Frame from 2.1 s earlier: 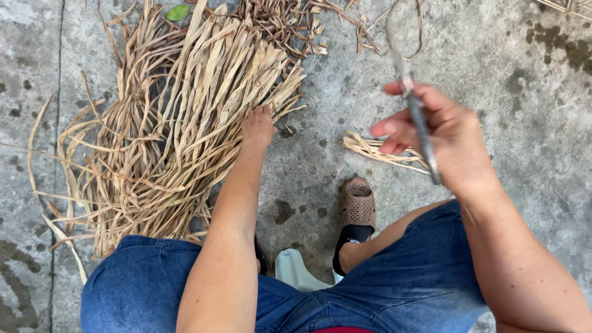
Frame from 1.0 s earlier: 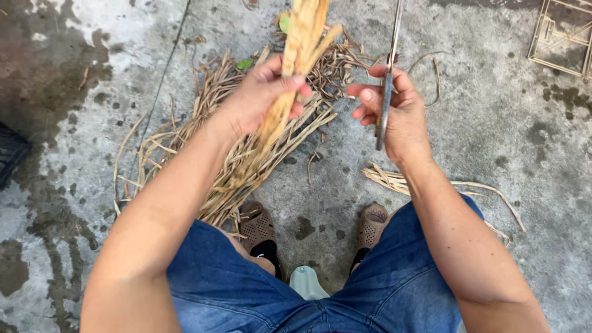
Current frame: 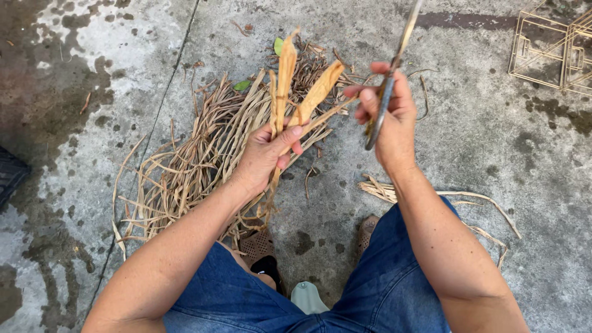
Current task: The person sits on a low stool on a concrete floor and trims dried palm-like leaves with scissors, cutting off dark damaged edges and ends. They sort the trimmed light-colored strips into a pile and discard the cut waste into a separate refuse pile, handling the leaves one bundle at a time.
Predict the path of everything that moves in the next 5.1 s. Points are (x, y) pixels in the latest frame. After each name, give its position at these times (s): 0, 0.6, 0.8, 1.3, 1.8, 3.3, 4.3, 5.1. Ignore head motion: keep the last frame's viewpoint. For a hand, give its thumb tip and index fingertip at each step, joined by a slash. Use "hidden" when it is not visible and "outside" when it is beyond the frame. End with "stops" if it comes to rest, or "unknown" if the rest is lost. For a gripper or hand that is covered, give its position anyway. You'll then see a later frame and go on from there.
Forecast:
large metal scissors: (389, 79) (343, 111) (345, 97) (386, 66) (360, 88) (359, 92) (372, 89) (347, 97)
bundle of dried leaf strips: (281, 139) (286, 140) (283, 137) (251, 125) (247, 129) (252, 135) (273, 152) (281, 141)
left hand: (297, 131)/(305, 126) (309, 136)/(309, 130) (296, 126)/(301, 116) (258, 102)/(271, 95) (262, 107)/(275, 110) (271, 118)/(278, 126) (296, 147)/(301, 156) (308, 144)/(308, 138)
right hand: (360, 95)/(370, 70) (322, 128)/(346, 102) (323, 119)/(340, 97) (363, 92)/(383, 62) (340, 119)/(358, 68) (337, 115)/(345, 85) (338, 110)/(348, 83) (322, 118)/(329, 88)

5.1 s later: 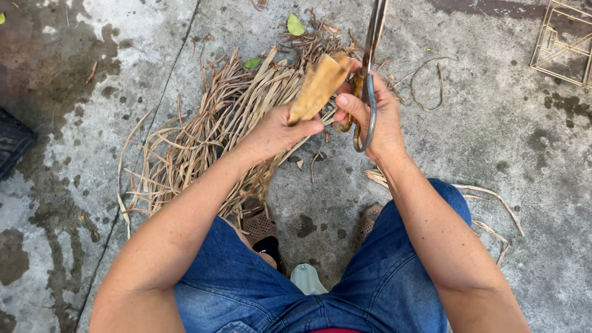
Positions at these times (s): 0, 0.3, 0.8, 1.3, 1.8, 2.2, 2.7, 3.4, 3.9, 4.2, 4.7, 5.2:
large metal scissors: (364, 76) (350, 80) (463, 57) (524, 73) (462, 65) (349, 107) (302, 126) (318, 112) (334, 126) (318, 146) (322, 149) (339, 116)
bundle of dried leaf strips: (291, 120) (310, 130) (323, 98) (362, 89) (249, 43) (149, 40) (201, 41) (220, 49) (198, 42) (211, 44) (228, 43) (243, 55)
left hand: (320, 124)/(320, 119) (332, 138)/(329, 128) (295, 116)/(281, 114) (261, 124)/(258, 139) (182, 41)/(207, 51) (141, 34)/(165, 21) (187, 32)/(210, 28) (208, 37)/(231, 40) (174, 27)/(194, 15) (191, 27)/(218, 26) (216, 32)/(241, 38) (246, 45)/(266, 54)
right hand: (337, 97)/(346, 66) (323, 100)/(331, 74) (434, 47)/(444, 35) (536, 49)/(521, 57) (444, 68)/(455, 61) (337, 132)/(341, 104) (288, 148)/(293, 117) (301, 128)/(305, 124) (327, 154)/(321, 126) (315, 172)/(307, 145) (321, 179)/(319, 161) (324, 127)/(330, 121)

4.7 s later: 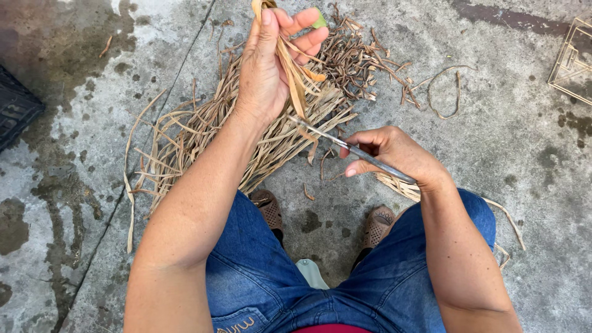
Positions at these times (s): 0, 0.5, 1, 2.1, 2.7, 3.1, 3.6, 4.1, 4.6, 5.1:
large metal scissors: (348, 146) (366, 114) (372, 104) (383, 110) (424, 82) (418, 85) (404, 99) outside (417, 173) (383, 176)
bundle of dried leaf strips: (270, 28) (279, 42) (337, 123) (293, 64) (329, 80) (353, 124) (359, 127) (560, 159) (459, 213) (448, 212)
left hand: (261, 15)/(284, 24) (284, 32)/(302, 44) (366, 155)/(361, 150) (248, 9)/(263, 10) (330, 77)/(345, 99) (356, 126)/(364, 148) (363, 145)/(356, 150) (306, 108)/(308, 89) (292, 113)/(296, 94) (292, 113)/(295, 96)
right hand: (345, 176)/(343, 158) (349, 125)/(354, 119) (347, 125)/(356, 111) (372, 132)/(373, 114) (391, 99)/(402, 84) (375, 100)/(395, 79) (367, 107)/(379, 78) outside (428, 181)/(430, 169) (389, 187)/(393, 171)

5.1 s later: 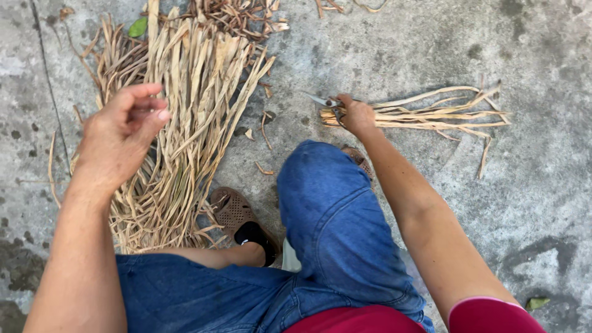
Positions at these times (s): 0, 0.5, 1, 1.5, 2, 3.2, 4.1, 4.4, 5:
large metal scissors: (332, 104) (348, 55) (433, 6) (354, 50) (302, 71) (273, 25) outside outside (231, 30)
bundle of dried leaf strips: (407, 117) (390, 119) stops
bundle of dried leaf strips: hidden hidden hidden hidden (222, 118) (179, 94) (215, 87) (215, 95) (194, 107)
left hand: (164, 115)/(157, 91) (188, 109)/(179, 95) (193, 112)/(184, 98) (176, 126)/(169, 112) (242, 122)/(220, 111) (200, 87)/(189, 77) (211, 109)/(240, 102) (199, 111)/(223, 76) (200, 101)/(218, 71)
right hand: (342, 113)/(340, 94) (363, 75)/(358, 55) (458, 16)/(458, 1) (371, 62)/(360, 41) (313, 94)/(298, 60) (276, 62)/(275, 22) (232, 46)/(241, 16) (222, 61)/(227, 11) (214, 87)/(217, 52)

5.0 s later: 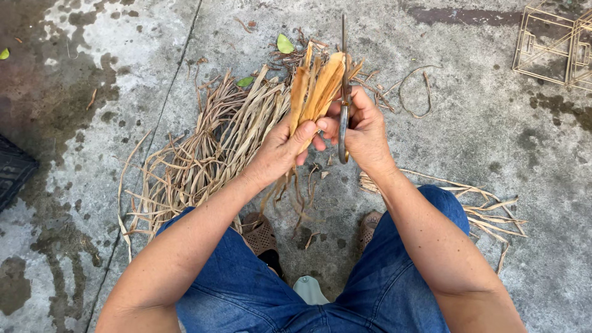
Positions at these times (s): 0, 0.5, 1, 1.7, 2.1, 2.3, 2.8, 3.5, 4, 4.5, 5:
large metal scissors: (345, 93) (379, 85) (376, 83) (344, 110) (335, 108) (352, 100) (335, 107) (366, 89) (361, 108) (349, 102) (352, 96)
bundle of dried leaf strips: (302, 130) (288, 132) (273, 125) (249, 117) (253, 119) (250, 119) (251, 122) (271, 138) (266, 126) (270, 125) (298, 154)
left hand: (313, 124)/(323, 114) (298, 121)/(311, 123) (287, 116)/(301, 114) (258, 101)/(274, 104) (265, 104)/(284, 110) (261, 101)/(276, 110) (262, 100)/(273, 112) (286, 130)/(291, 144) (284, 121)/(286, 123) (285, 117)/(291, 125) (310, 149)/(324, 162)
right hand: (320, 121)/(330, 102) (347, 98)/(357, 77) (350, 103)/(357, 68) (329, 138)/(329, 98) (322, 140)/(325, 116) (334, 124)/(334, 109) (322, 139)/(323, 111) (344, 116)/(351, 85) (338, 133)/(344, 97) (323, 130)/(334, 98) (320, 131)/(334, 93)

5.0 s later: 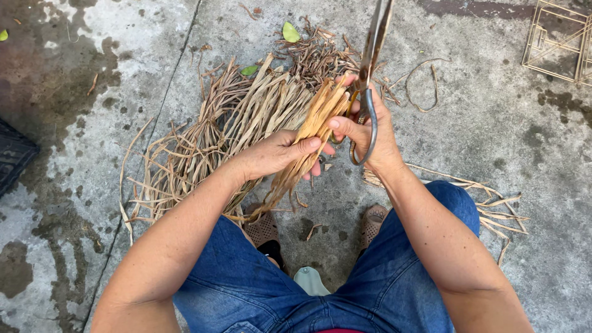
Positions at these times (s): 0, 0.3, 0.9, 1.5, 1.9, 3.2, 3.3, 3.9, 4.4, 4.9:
large metal scissors: (364, 85) (376, 83) (370, 88) (382, 76) (320, 108) (280, 179) (280, 183) (337, 126) stops
bundle of dried leaf strips: (305, 143) (312, 144) (316, 143) (297, 117) (295, 106) (266, 139) (262, 138) (219, 91) (252, 110) (255, 112)
left hand: (318, 139)/(331, 153) (320, 147)/(338, 156) (319, 141)/(336, 147) (314, 118)/(314, 135) (298, 79)/(308, 93) (241, 62)/(261, 57) (240, 60)/(259, 55) (222, 68)/(248, 63) (267, 108)/(269, 118) (274, 111)/(266, 126)
right hand: (330, 121)/(344, 82) (337, 116)/(354, 81) (333, 117)/(349, 85) (345, 110)/(364, 64) (293, 146)/(301, 110) (289, 192)/(273, 168) (292, 193)/(270, 169) (328, 154)/(331, 111) (324, 157)/(327, 109) (327, 152)/(332, 126)

